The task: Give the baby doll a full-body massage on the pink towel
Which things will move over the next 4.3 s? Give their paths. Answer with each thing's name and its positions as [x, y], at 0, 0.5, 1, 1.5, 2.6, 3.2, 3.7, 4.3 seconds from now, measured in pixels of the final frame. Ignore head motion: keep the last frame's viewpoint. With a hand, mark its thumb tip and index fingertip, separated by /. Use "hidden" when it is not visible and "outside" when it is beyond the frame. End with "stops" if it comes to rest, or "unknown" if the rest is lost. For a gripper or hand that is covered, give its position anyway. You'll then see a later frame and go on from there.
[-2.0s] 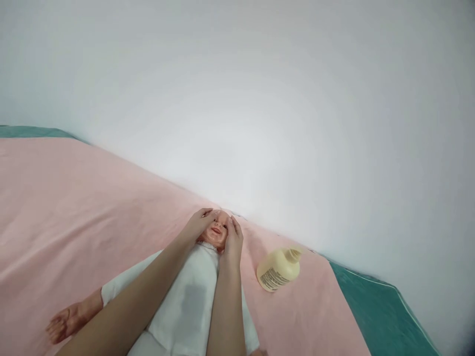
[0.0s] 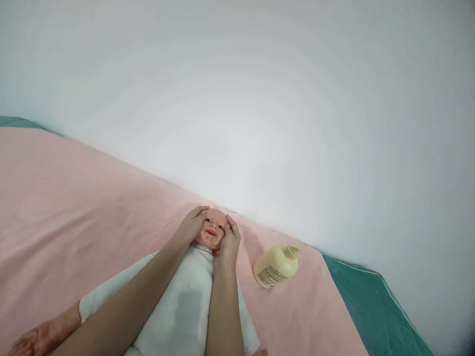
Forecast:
left hand: [205, 212]/[210, 208] [215, 215]/[210, 209] [207, 212]/[210, 208] [215, 214]/[209, 209] [213, 210]/[211, 208] [210, 213]/[210, 208] [211, 207]/[211, 210] [208, 211]/[210, 208]

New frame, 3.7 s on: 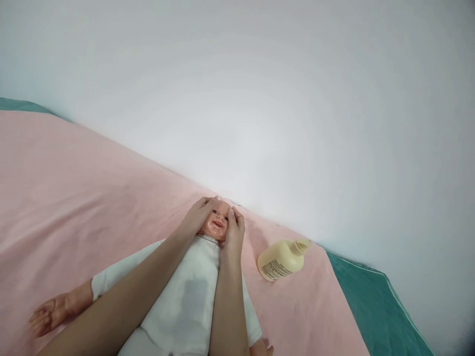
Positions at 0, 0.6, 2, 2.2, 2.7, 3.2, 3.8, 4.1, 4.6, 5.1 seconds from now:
left hand: [218, 199]/[217, 202] [214, 203]/[216, 200] [215, 203]/[216, 200] [212, 202]/[216, 199] [213, 204]/[216, 199] [208, 211]/[205, 201] [213, 225]/[205, 204] [213, 227]/[208, 204] [208, 221]/[206, 203] [214, 220]/[206, 202]
right hand: [232, 209]/[231, 206] [231, 212]/[232, 208] [232, 213]/[233, 207] [232, 216]/[233, 207] [231, 215]/[232, 207] [231, 224]/[234, 217] [218, 231]/[236, 218] [217, 231]/[235, 218] [227, 227]/[236, 218] [221, 226]/[237, 218]

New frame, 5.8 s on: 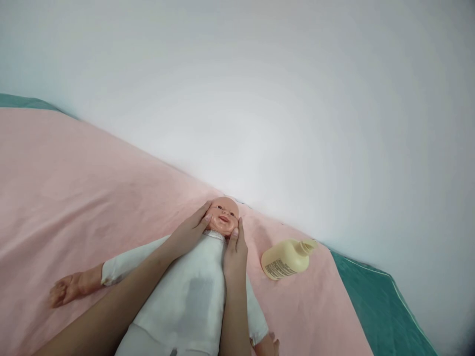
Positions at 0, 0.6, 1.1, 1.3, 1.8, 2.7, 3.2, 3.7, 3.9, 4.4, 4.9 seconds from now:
left hand: [211, 212]/[211, 200] [221, 224]/[214, 201] [212, 213]/[210, 201] [215, 213]/[212, 200] [217, 223]/[211, 201] [218, 221]/[210, 201] [216, 220]/[212, 200] [212, 211]/[211, 201] [219, 221]/[211, 201] [215, 218]/[212, 200] [215, 214]/[212, 200]
right hand: [238, 225]/[241, 217] [226, 226]/[242, 217] [238, 225]/[241, 217] [231, 224]/[242, 218] [225, 226]/[242, 217] [223, 225]/[242, 217] [235, 225]/[241, 217] [236, 224]/[241, 217] [227, 224]/[242, 217] [234, 225]/[241, 217] [229, 224]/[241, 217]

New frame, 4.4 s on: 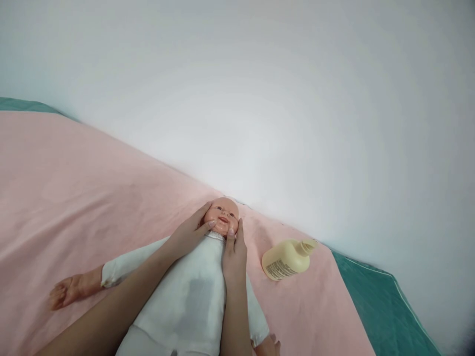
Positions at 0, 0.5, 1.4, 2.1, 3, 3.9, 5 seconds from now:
left hand: [215, 219]/[211, 201] [215, 215]/[212, 201] [210, 211]/[210, 202] [216, 223]/[211, 201] [210, 210]/[211, 202] stops

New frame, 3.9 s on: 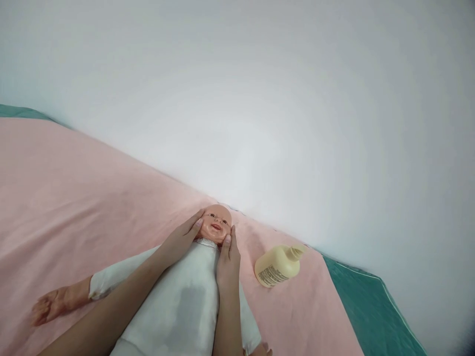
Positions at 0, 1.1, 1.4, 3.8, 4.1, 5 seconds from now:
right hand: [230, 232]/[234, 224] [231, 233]/[234, 224] [228, 234]/[233, 226] [231, 248]/[212, 225] [251, 251]/[224, 233] [180, 306]/[209, 252]

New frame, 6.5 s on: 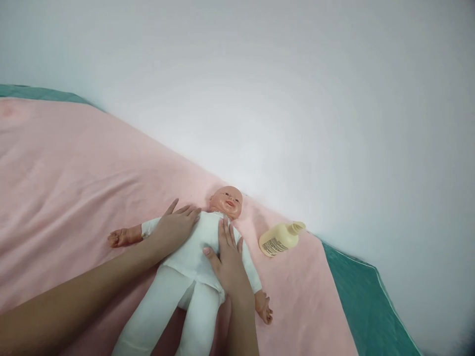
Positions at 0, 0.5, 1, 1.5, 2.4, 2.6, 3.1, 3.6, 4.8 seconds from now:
left hand: [197, 217]/[201, 211] [218, 267]/[228, 264] [217, 253]/[226, 233] [190, 218]/[203, 210] [198, 216]/[205, 204] [215, 243]/[226, 235] [218, 261]/[230, 246] [199, 218]/[206, 209] [195, 217]/[206, 212]
right hand: [203, 245]/[222, 220] [214, 279]/[233, 233] [214, 284]/[234, 234] [207, 275]/[224, 231] [213, 268]/[233, 230] [217, 276]/[235, 233] [216, 282]/[235, 234] [215, 281]/[235, 233] [207, 257]/[227, 223]

